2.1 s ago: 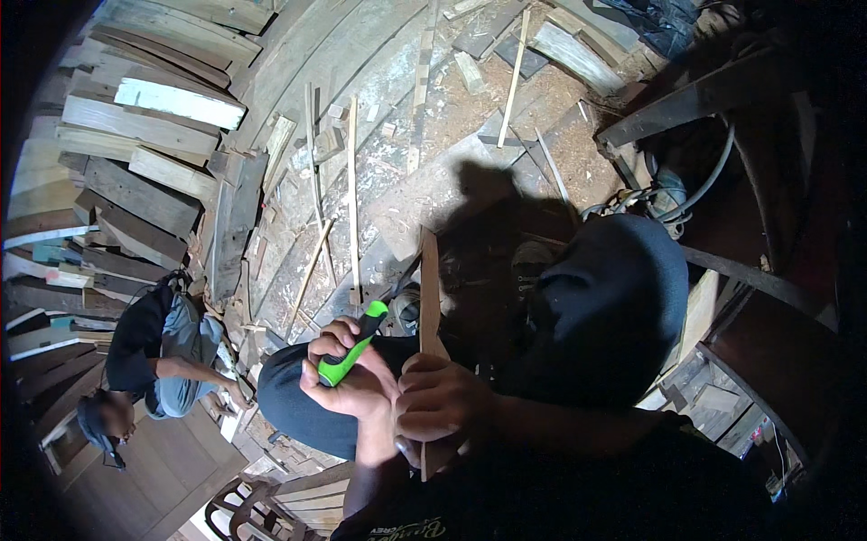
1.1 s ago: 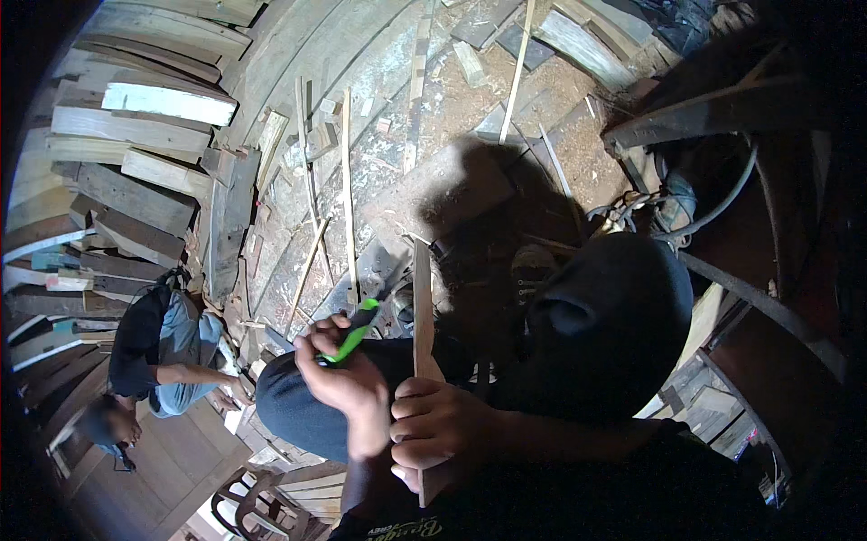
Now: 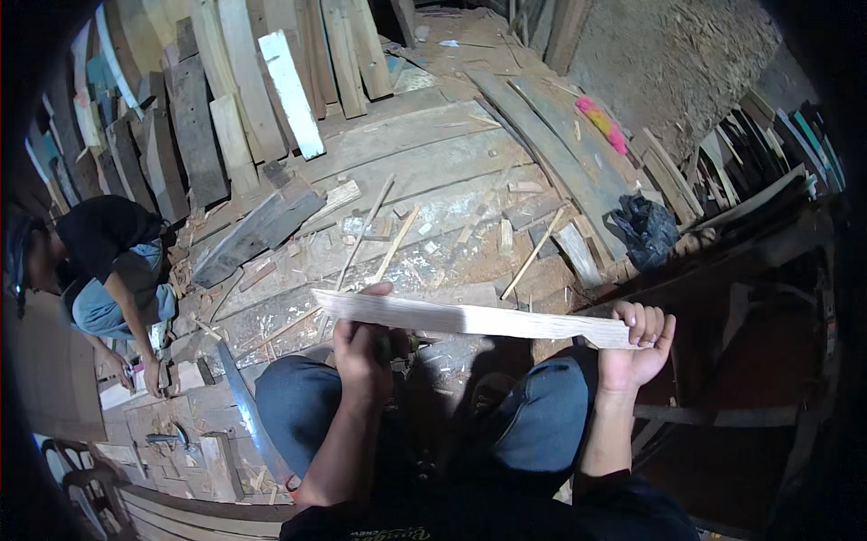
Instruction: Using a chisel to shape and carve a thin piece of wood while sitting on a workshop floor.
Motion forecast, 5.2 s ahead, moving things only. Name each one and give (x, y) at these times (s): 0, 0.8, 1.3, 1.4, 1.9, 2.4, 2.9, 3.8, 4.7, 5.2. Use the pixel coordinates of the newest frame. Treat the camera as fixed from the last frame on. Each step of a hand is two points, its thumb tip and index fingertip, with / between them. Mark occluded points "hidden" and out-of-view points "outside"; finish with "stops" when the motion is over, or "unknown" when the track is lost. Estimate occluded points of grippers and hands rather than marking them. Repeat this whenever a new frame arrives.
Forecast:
green-handled chisel: (393, 346) (370, 350) (370, 334) (384, 329) (398, 322) (383, 248) (419, 314) (486, 367) (485, 377) (499, 375)
thin carved wood piece: (481, 321) (446, 291) (477, 196) (515, 182) (541, 178) (566, 178) (542, 182) (581, 207) (569, 219) (578, 226)
left hand: (380, 320)/(385, 291) (347, 309)/(355, 319) (351, 302)/(338, 286) (376, 309)/(343, 285) (415, 319)/(398, 301) (344, 307)/(347, 290) (444, 364)/(432, 325) (475, 398)/(477, 351) (472, 411)/(471, 361) (478, 413)/(489, 364)
right hand: (675, 311)/(656, 342) (533, 275)/(546, 234) (538, 260)/(534, 268) (543, 249)/(534, 249) (555, 239)/(543, 224) (585, 236)/(552, 220) (557, 259)/(526, 245) (569, 294)/(540, 282) (554, 306)/(527, 290) (555, 319)/(525, 309)

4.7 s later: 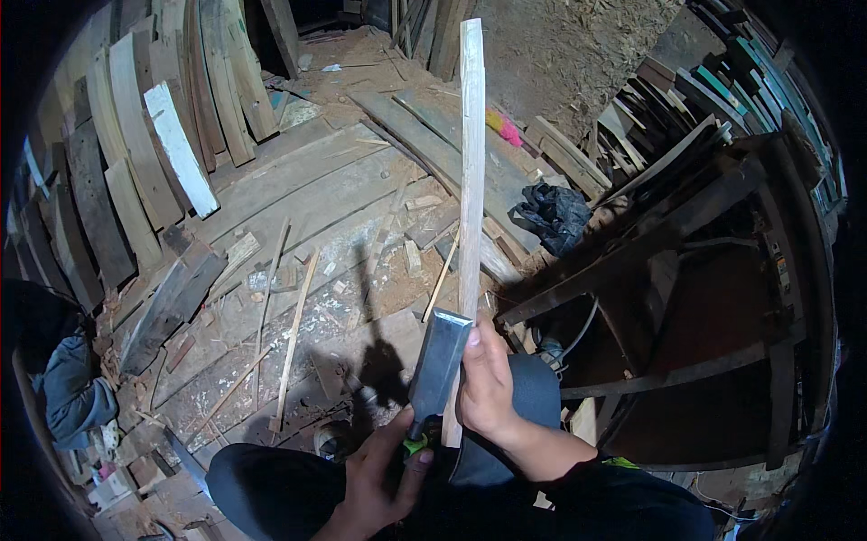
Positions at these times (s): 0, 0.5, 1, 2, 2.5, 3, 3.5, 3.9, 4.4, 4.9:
green-handled chisel: (424, 419) (438, 413) (431, 413) (430, 408) (430, 415) (284, 401) (407, 398) (366, 393) (354, 385) (359, 401)
thin carved wood piece: (470, 237) (481, 241) (462, 245) (462, 252) (461, 256) (420, 263) (406, 279) (370, 287) (351, 291) (356, 302)
left hand: (423, 454)/(404, 408) (430, 455)/(424, 405) (425, 453)/(417, 405) (428, 447)/(419, 401) (429, 453)/(420, 406) (278, 400)/(259, 361) (412, 442)/(400, 398) (376, 422)/(348, 375) (364, 419)/(332, 371) (361, 423)/(331, 376)
right hand: (475, 333)/(442, 321) (479, 344)/(445, 340) (473, 339)/(435, 331) (467, 335)/(437, 325) (467, 337)/(437, 341) (448, 369)/(428, 373) (431, 363)/(404, 366) (408, 386)/(406, 387) (403, 401)/(400, 392) (395, 407)/(400, 394)

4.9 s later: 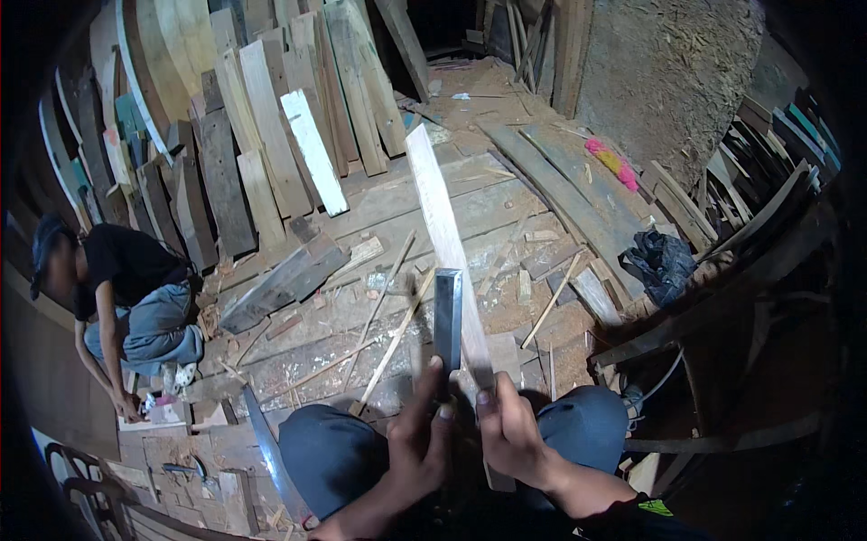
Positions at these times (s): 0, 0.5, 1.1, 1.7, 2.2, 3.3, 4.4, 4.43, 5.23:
green-handled chisel: (446, 381) (381, 362) (469, 347) (454, 345) (481, 363) (480, 372) (473, 354) stops
thin carved wood piece: (466, 300) (484, 255) (494, 208) (506, 216) (533, 217) (542, 217) (511, 238) (506, 236) (502, 239)
left hand: (441, 401)/(429, 354) (394, 368)/(353, 315) (478, 372)/(464, 309) (458, 378)/(451, 325) (482, 396)/(475, 340) (478, 409)/(477, 354) (472, 400)/(464, 344) (471, 402)/(464, 346) (469, 381)/(463, 327)
right hand: (475, 398)/(484, 389) (500, 372)/(498, 367) (494, 309)/(500, 303) (522, 310)/(505, 299) (529, 299)/(513, 299) (529, 302)/(516, 291) (506, 335)/(491, 332) (511, 331)/(495, 329) (507, 321)/(494, 317)

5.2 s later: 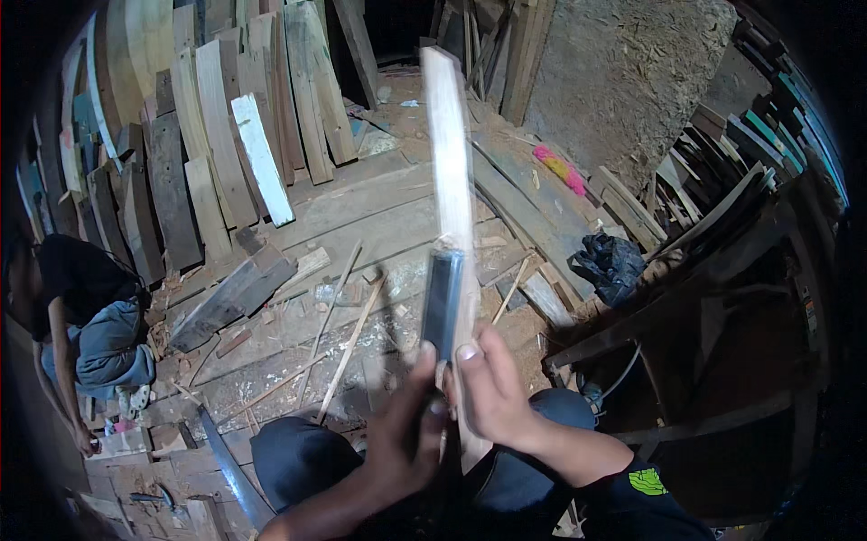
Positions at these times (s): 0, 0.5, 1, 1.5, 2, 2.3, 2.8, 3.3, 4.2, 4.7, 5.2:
green-handled chisel: (436, 362) (373, 371) (332, 357) (280, 359) (440, 434) (390, 377) (330, 359) (309, 350) (299, 385) (362, 435) (427, 423)
thin carved wood piece: (461, 250) (454, 276) (380, 327) (374, 329) (549, 357) (609, 350) (447, 409) (431, 410) (435, 429) (452, 428) (447, 423)
left hand: (436, 394)/(426, 340) (369, 386)/(362, 325) (351, 350)/(347, 317) (300, 339)/(293, 343) (450, 402)/(459, 403) (412, 383)/(387, 355) (323, 367)/(339, 333) (284, 360)/(305, 318) (308, 382)/(314, 347) (409, 433)/(374, 398) (461, 478)/(443, 463)
right hand: (470, 332)/(456, 329) (487, 326)/(462, 339) (463, 365)/(436, 401) (595, 290)/(476, 295) (746, 301)/(731, 270) (749, 386)/(730, 366) (467, 454)/(480, 452) (459, 454)/(471, 452) (434, 476)/(455, 481) (449, 478)/(468, 480) (446, 494)/(459, 487)

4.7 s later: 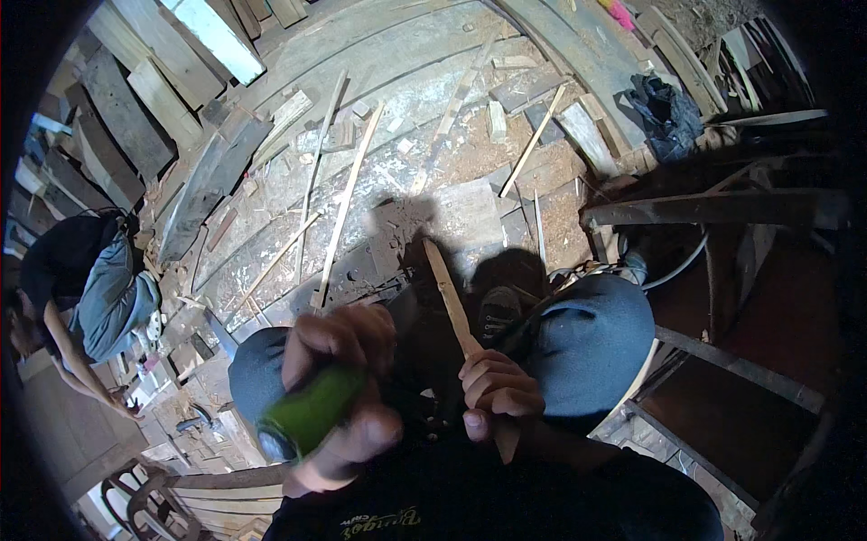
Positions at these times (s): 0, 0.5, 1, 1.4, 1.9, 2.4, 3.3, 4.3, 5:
green-handled chisel: (325, 399) (426, 341) (445, 337) (455, 352) (459, 336) (439, 344) (436, 329) (446, 323) (407, 312)
thin carved wood piece: (463, 334) (457, 320) (467, 318) (469, 323) (482, 316) (469, 320) stops
left hand: (390, 392)/(339, 327) (470, 436)/(447, 407) (490, 432)/(465, 407) (499, 441)/(477, 411) (498, 433)/(486, 399) (461, 429)/(448, 409) (466, 414)/(450, 389) (460, 420)/(449, 382) (383, 348)/(389, 351)
right hand: (458, 410)/(482, 407) (455, 427)/(470, 416) (475, 419)/(480, 417) (472, 427)/(481, 417) (488, 422)/(495, 406) (461, 431)/(476, 413) (451, 436)/(468, 419) (444, 425)/(470, 420) (442, 427)/(467, 423)

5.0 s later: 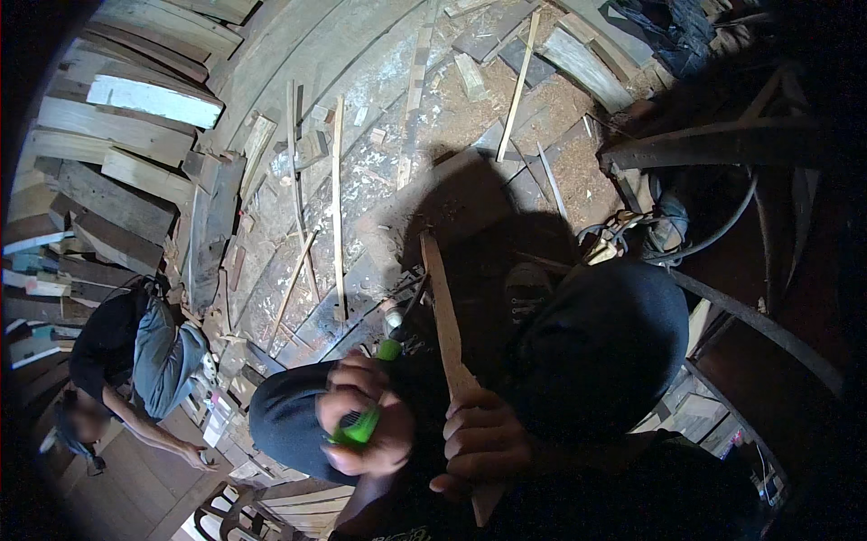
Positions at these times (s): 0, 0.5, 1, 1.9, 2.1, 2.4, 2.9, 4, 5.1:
green-handled chisel: (387, 350) (431, 346) (392, 323) (413, 335) (363, 329) (424, 364) (408, 355) (379, 318) (377, 326)
thin carved wood piece: (451, 352) (459, 351) (461, 349) (463, 360) (459, 361) (458, 367) (448, 380) (439, 346) (452, 352)
left hand: (361, 399)/(377, 393) (447, 451)/(442, 406) (374, 385)/(392, 368) (399, 413)/(421, 369) (295, 386)/(339, 359) (435, 446)/(442, 403) (390, 401)/(419, 375) (374, 386)/(400, 356) (387, 412)/(423, 372)
right hand: (428, 477)/(459, 469) (435, 473)/(467, 463) (445, 474)/(478, 461) (472, 465)/(494, 455) (462, 460)/(488, 454) (458, 458)/(485, 453) (441, 462)/(468, 454) (442, 452)/(468, 448) (465, 455)/(487, 449)

